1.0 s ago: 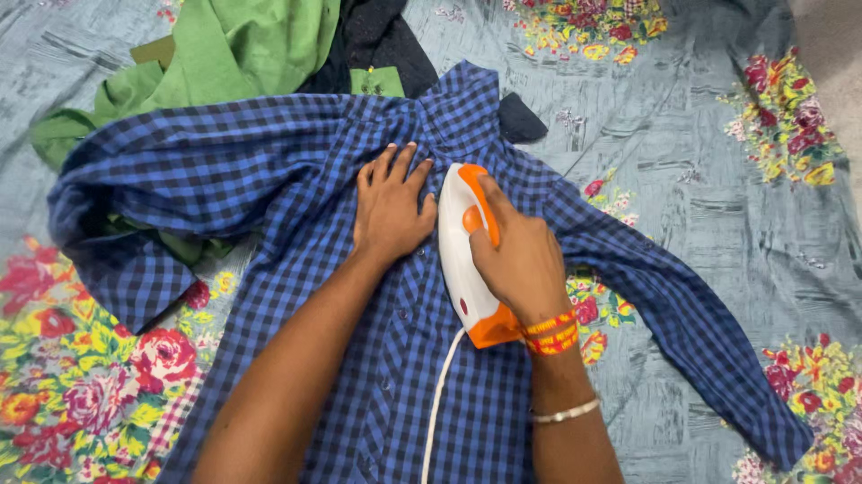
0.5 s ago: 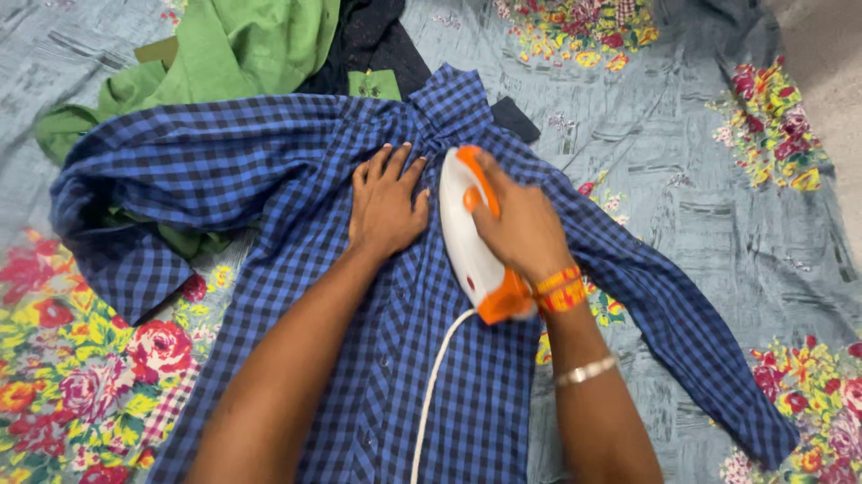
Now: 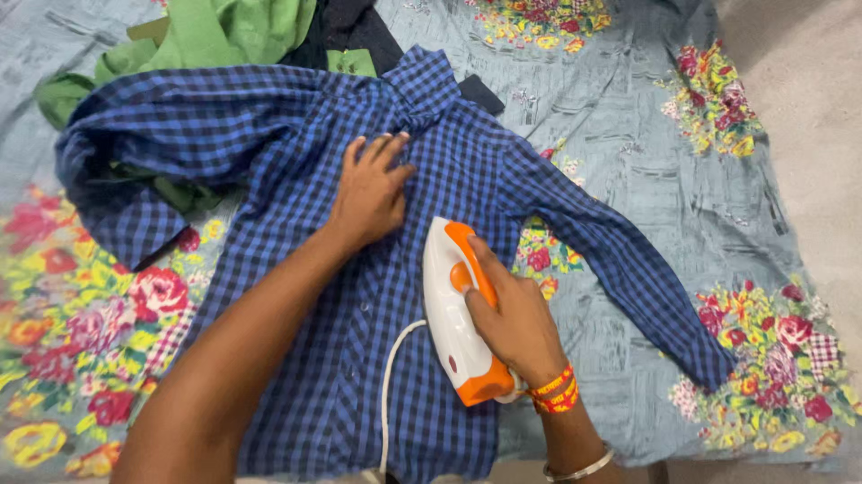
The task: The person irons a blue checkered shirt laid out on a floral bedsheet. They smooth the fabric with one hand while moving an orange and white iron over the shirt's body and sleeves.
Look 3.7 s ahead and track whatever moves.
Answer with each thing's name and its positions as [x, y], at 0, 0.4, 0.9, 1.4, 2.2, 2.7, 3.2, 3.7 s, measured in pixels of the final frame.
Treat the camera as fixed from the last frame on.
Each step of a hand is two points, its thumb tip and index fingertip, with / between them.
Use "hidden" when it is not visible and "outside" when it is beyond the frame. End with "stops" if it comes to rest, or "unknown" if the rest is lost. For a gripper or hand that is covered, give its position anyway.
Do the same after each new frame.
orange and white iron: [463, 312] [489, 375] [509, 408] [527, 421] [484, 431] [374, 398] [292, 341] [255, 378]
left hand: [398, 194]/[412, 164] [429, 307]/[434, 260] [445, 372]/[459, 323] [400, 340]/[405, 289] [409, 411]/[419, 347] [326, 344]/[304, 287] [258, 339]/[243, 293] [216, 334]/[224, 293]
right hand: [472, 291]/[476, 237] [498, 346]/[505, 283] [518, 385]/[527, 313] [537, 400]/[545, 324] [493, 411]/[499, 333] [385, 408]/[380, 327] [294, 336]/[306, 272] [244, 380]/[268, 306]

